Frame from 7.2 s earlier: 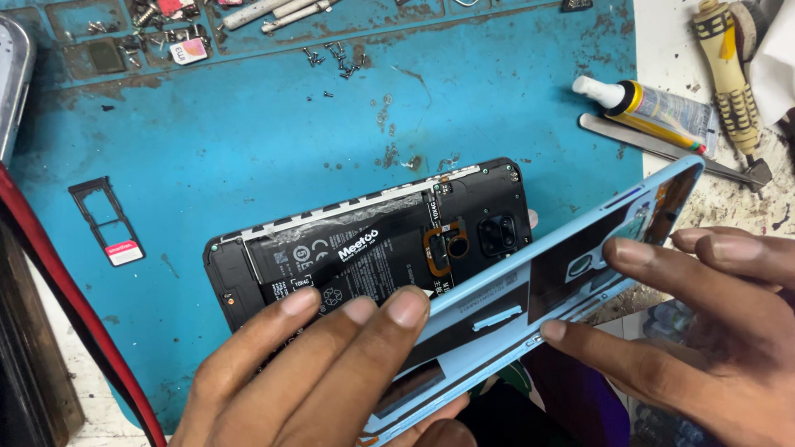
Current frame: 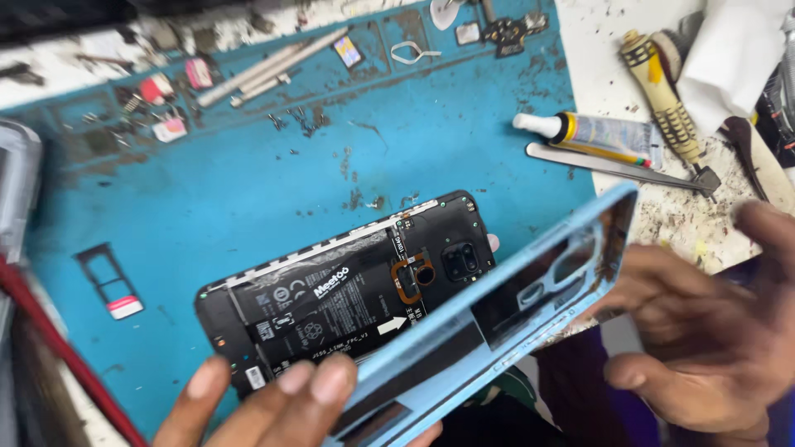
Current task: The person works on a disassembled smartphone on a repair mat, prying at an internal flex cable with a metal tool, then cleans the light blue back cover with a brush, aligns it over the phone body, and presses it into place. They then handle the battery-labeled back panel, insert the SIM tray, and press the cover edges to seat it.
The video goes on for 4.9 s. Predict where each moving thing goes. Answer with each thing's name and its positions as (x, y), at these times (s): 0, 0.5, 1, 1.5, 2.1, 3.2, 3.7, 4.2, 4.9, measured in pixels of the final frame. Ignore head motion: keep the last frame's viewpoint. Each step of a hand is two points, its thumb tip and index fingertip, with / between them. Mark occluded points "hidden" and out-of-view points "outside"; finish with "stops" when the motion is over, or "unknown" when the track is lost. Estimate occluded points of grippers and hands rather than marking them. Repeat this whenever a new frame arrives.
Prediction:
light blue phone back cover: (478, 335) (409, 270) (453, 305) (501, 379) (434, 345) (494, 336) (554, 341) (492, 259) (581, 144)
white and maroon toothbrush: (760, 174) (760, 174) (760, 174) (760, 174) (760, 174) (771, 126) (730, 255) (683, 249) (704, 215)
left hand: (416, 407)/(346, 370) (409, 359)/(313, 330) (412, 394)/(439, 386) (420, 421)/(448, 357) (352, 300)/(378, 263) (449, 337)/(453, 289) (518, 333)/(520, 284) (435, 282)/(491, 210) (467, 220)/(630, 156)
right hand: (631, 325)/(757, 205) (477, 358)/(607, 174) (517, 285)/(526, 134) (496, 309)/(431, 200) outside/(506, 249) (736, 188)/(763, 157) (708, 274)/(730, 242) (704, 245)/(706, 216) (706, 199)/(697, 202)

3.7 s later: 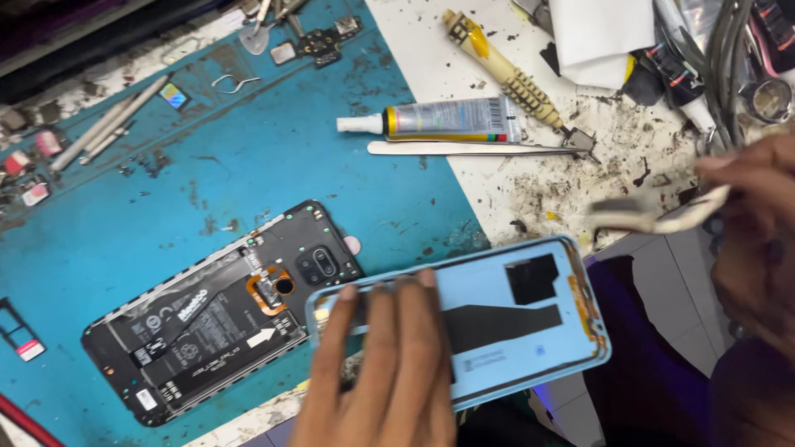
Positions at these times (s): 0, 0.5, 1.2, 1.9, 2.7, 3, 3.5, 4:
light blue phone back cover: (460, 328) (335, 257) (343, 135) (303, 128) (315, 141) (314, 142) (355, 329) (412, 291)
white and maroon toothbrush: (702, 205) (609, 210) (611, 170) (613, 120) (617, 86) (622, 86) (757, 226) (608, 244)
left hand: (425, 325)/(418, 274) (289, 288)/(316, 211) (294, 225)/(378, 139) (290, 202)/(350, 87) (302, 214)/(347, 83) (287, 197)/(348, 87) (324, 316)/(437, 280) (374, 351)/(387, 259)
right hand: (687, 229)/(699, 190) (639, 201)/(622, 170) (606, 153)/(594, 159) (640, 98)/(615, 108) (619, 110)/(588, 118) (608, 132)/(575, 146) (738, 194)/(773, 161) (644, 267)/(617, 227)

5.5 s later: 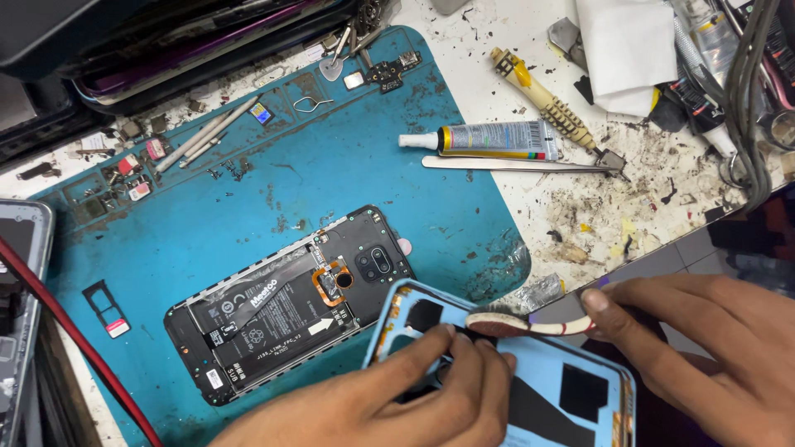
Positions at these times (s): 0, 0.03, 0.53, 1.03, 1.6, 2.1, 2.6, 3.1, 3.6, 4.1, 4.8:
light blue phone back cover: (503, 385) (506, 389) (532, 401) (535, 405) (490, 408) (417, 416) (361, 422) (430, 361) (446, 294) (436, 280) (408, 293)
white and maroon toothbrush: (584, 324) (582, 325) (548, 307) (562, 286) (597, 382) (539, 398) (452, 422) (495, 382) (482, 349) (476, 347) (675, 343)
left hand: (428, 365)/(483, 357) (430, 370)/(486, 363) (472, 397)/(533, 376) (472, 417)/(530, 397) (454, 425)/(506, 403) unknown
right hand: (633, 365)/(589, 295) (637, 367)/(586, 296) (625, 316)/(563, 279) (590, 276)/(572, 240) (585, 418)/(584, 388) (465, 438)/(451, 399) outside/(406, 391) (458, 440)/(440, 361) (441, 414)/(432, 342) (412, 378)/(426, 350) (657, 327)/(663, 287)

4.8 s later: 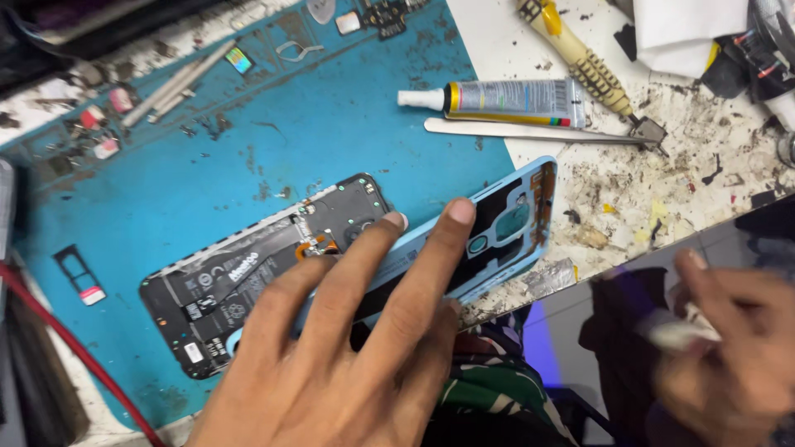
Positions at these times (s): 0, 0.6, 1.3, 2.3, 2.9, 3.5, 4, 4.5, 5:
light blue phone back cover: (404, 271) (391, 249) (390, 241) (395, 231) (414, 221) (404, 230) (401, 231) (399, 230) (415, 232)
white and maroon toothbrush: (689, 333) (656, 222) (684, 148) (639, 144) (589, 155) (637, 169) (616, 203) (591, 150) (470, 198)
left hand: (443, 343)/(431, 317) (454, 326)/(445, 268) (438, 335)/(437, 268) (411, 330)/(452, 257) (403, 322)/(454, 253) (405, 328)/(447, 259) (404, 329)/(453, 261) (400, 333)/(458, 258) (407, 332)/(433, 267)
right hand: (672, 314)/(685, 273) (717, 237)/(664, 185) (746, 147)/(690, 99) (699, 164)/(654, 112) (640, 168)/(614, 122) (661, 200)/(621, 158) (662, 208)/(627, 173) (620, 175)/(598, 157) (531, 204)/(499, 174)

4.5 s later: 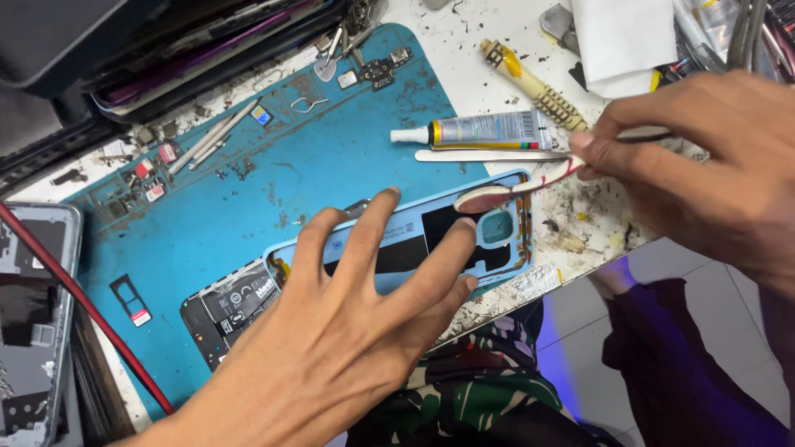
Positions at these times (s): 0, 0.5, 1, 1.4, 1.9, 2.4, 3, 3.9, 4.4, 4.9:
light blue phone back cover: (404, 248) (419, 250) (413, 253) (383, 248) (438, 328) (457, 337) (450, 272) (477, 384) hidden hidden
white and maroon toothbrush: (565, 168) (458, 214) (526, 184) (581, 159) (425, 124) (414, 128) (508, 301) (588, 53) (611, 79) hidden
left hand: (410, 341)/(458, 270) (417, 341)/(437, 281) (411, 355)/(471, 296) (380, 346)/(446, 264) (387, 423)/(441, 373) (367, 381)/(403, 344) (358, 350)/(387, 319) (338, 406)/(397, 415) unknown
right hand: (601, 188)/(577, 174) (518, 218)/(485, 194) (681, 234)/(737, 153) (556, 232)/(610, 121) (459, 178)/(420, 112) (472, 171)/(426, 115) (560, 342)/(538, 295) (646, 116)/(634, 83) (504, 403)/(511, 346) (459, 386)/(462, 328)

